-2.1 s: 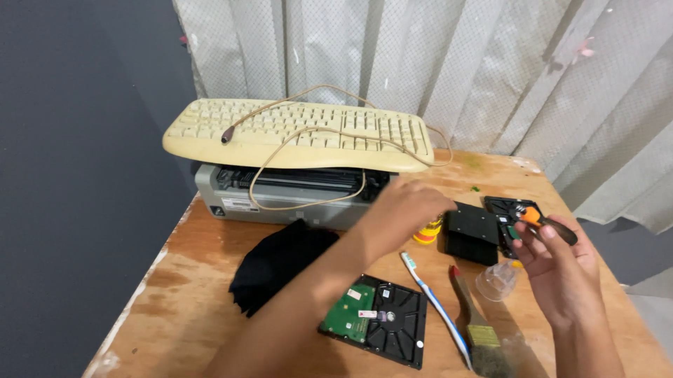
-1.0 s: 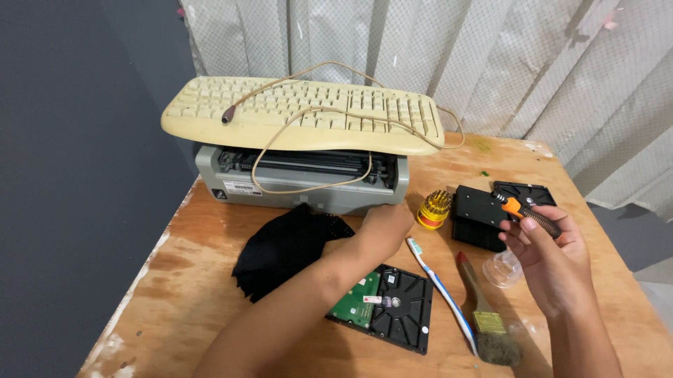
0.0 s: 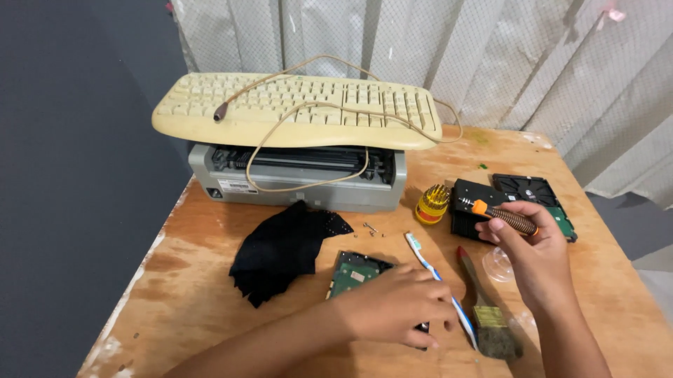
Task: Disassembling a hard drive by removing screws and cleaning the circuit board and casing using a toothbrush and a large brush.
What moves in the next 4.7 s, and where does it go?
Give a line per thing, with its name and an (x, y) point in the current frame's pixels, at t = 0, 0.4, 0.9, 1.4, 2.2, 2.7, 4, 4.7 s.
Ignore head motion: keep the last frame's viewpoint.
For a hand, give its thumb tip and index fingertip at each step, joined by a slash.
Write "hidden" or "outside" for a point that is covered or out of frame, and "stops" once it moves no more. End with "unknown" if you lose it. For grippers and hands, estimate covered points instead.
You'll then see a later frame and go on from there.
orange and black screwdriver: (503, 215) (503, 214) (504, 215) (507, 214) (481, 222) (470, 230) (465, 228) (506, 210)
small metal screwdriver bit: (408, 262) (417, 313) hidden hidden (390, 234) stops
small metal screwdriver bit: (371, 228) (371, 228) (371, 228) (387, 219) (420, 199) (424, 206) (426, 206) (468, 205)
left hand: (435, 339)/(446, 319) (412, 307)/(415, 304) (413, 289)/(411, 287) (372, 223)/(390, 225) (414, 197)/(421, 196) (416, 204)/(419, 200) (422, 207)/(427, 204) (332, 330)/(380, 257)
right hand: (495, 221)/(506, 210) (495, 220)/(507, 208) (496, 220)/(505, 209) (498, 219)/(509, 208) (472, 230)/(484, 215) (463, 235)/(476, 221) (462, 238)/(469, 220) (517, 213)/(510, 202)

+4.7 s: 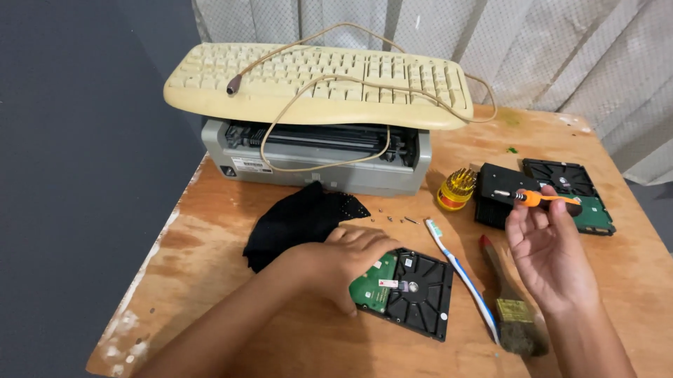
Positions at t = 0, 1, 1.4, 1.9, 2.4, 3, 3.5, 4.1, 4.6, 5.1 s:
orange and black screwdriver: (543, 200) (454, 242) (450, 244) (436, 266) (446, 264) (439, 265) (454, 262) (457, 266) (448, 270) (551, 223)
hard drive with green circuit board: (400, 288) (422, 259) stops
small metal screwdriver bit: (501, 193) (428, 283) (423, 283) hidden hidden hidden hidden hidden (405, 261) hidden
left hand: (349, 319)/(401, 245) (397, 307)/(402, 238) (398, 307)/(402, 238) (399, 307)/(400, 234) (398, 308)/(400, 234) (398, 307)/(399, 234) (398, 307)/(400, 235) (410, 303)/(417, 253) (406, 267)/(404, 260) (393, 195)/(399, 202)
right hand: (557, 204)/(547, 191) (456, 249)/(467, 214) (450, 253)/(462, 216) (444, 284)/(440, 250) (448, 280)/(462, 250) (446, 280)/(448, 249) (457, 276)/(470, 244) (457, 281)/(467, 244) (459, 278)/(458, 262) (556, 233)/(567, 220)

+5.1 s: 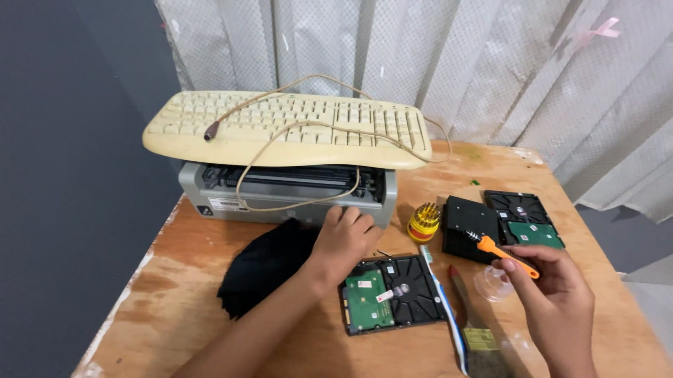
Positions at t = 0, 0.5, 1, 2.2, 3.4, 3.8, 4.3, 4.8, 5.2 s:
orange and black screwdriver: (503, 254) (507, 254) (509, 253) (505, 254) (493, 256) (483, 264) (477, 256) (449, 275) (424, 292)
small metal screwdriver bit: hidden hidden hidden (463, 222) (464, 237) (449, 250) (432, 253) (405, 301) (395, 319)
left hand: (363, 231)/(369, 237) (370, 235)/(368, 239) (427, 217)/(431, 215) (453, 217)/(457, 216) (462, 235)/(458, 210) (454, 248)/(433, 261) (431, 258)/(412, 265) (382, 305)/(385, 278) (368, 317)/(377, 294)
right hand: (508, 263)/(516, 250) (512, 263)/(519, 250) (514, 262)/(523, 249) (507, 263)/(520, 252) (490, 270)/(506, 259) (485, 272)/(489, 260) (489, 262)/(488, 244) (451, 277)/(453, 257) (420, 299)/(422, 270)

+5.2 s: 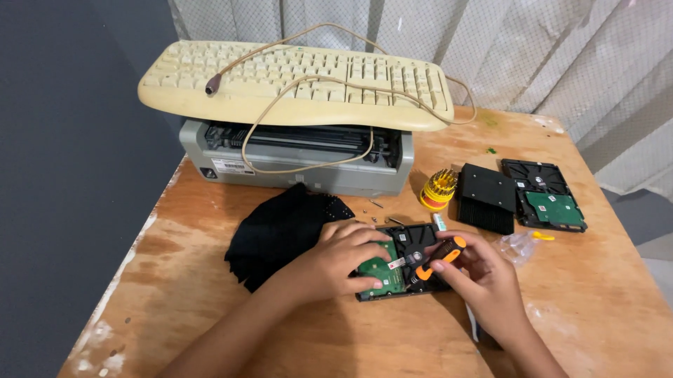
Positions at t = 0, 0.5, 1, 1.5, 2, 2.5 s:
right hand: (435, 266)/(438, 237) (425, 280)/(427, 238) (417, 280)/(445, 249) (431, 276)/(436, 238) (427, 277)/(438, 239) (433, 270)/(462, 237)

